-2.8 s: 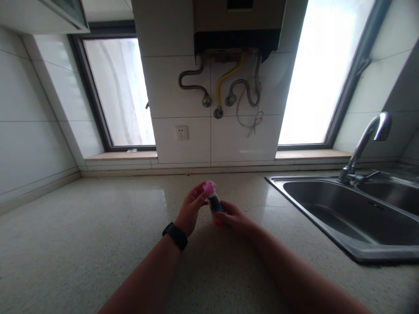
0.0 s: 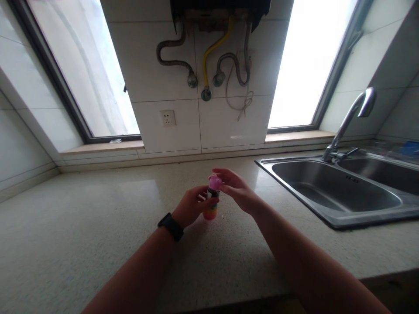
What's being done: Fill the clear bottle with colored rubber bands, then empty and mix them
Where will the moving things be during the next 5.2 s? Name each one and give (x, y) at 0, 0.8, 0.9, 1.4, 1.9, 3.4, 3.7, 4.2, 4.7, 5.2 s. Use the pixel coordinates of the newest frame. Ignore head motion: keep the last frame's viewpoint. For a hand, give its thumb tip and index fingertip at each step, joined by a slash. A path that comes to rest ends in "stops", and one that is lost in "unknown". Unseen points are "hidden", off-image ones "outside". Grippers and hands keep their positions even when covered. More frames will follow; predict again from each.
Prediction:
clear bottle of colored rubber bands: (211, 202) (212, 205) (212, 205) (211, 204) (211, 203) (212, 203) (211, 201) (210, 197) (214, 192) (266, 180)
pink bottle cap: (215, 182) (217, 186) (217, 185) (215, 184) (216, 185) (215, 187) (212, 185) (209, 183) (213, 179) (268, 167)
left hand: (218, 200)/(217, 193) (219, 202)/(218, 195) (219, 201)/(218, 194) (217, 200)/(216, 194) (218, 202)/(217, 192) (217, 201)/(217, 194) (215, 201)/(218, 189) (211, 215)/(210, 203) (206, 215)/(207, 197) (205, 210)/(206, 196)
right hand: (219, 187)/(214, 172) (222, 182)/(216, 167) (227, 180)/(215, 165) (229, 180)/(220, 168) (227, 183)/(218, 171) (212, 192)/(210, 177) (209, 191)/(210, 175) (210, 215)/(206, 201) (215, 207)/(213, 196) (260, 190)/(267, 186)

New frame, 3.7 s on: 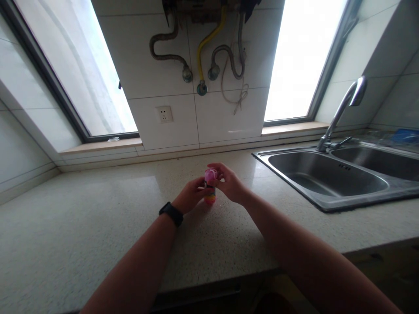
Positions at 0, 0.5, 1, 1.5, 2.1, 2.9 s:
clear bottle of colored rubber bands: (209, 191) (208, 188) (213, 183) (262, 170) (261, 175) (260, 175)
pink bottle cap: (210, 176) (207, 175) (211, 172) (264, 158) (262, 163) (261, 162)
left hand: (214, 191)/(216, 180) (210, 205)/(209, 194) (205, 205)/(206, 189) (204, 201)/(205, 189) (205, 201)/(205, 188) (203, 224)/(199, 205)
right hand: (207, 182)/(208, 167) (209, 205)/(205, 192) (214, 198)/(212, 187) (257, 181)/(263, 177) (255, 187)/(262, 182) (260, 198)/(272, 186)

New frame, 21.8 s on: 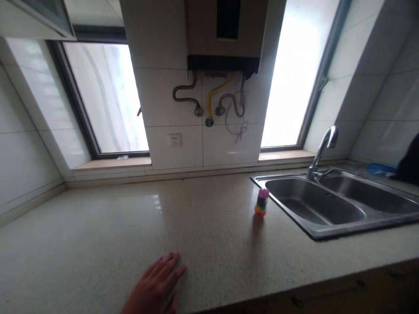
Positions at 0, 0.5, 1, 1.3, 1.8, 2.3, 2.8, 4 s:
left hand: (169, 288)/(187, 267) (178, 285)/(184, 256) (182, 281)/(180, 252) (187, 275)/(179, 244) unknown

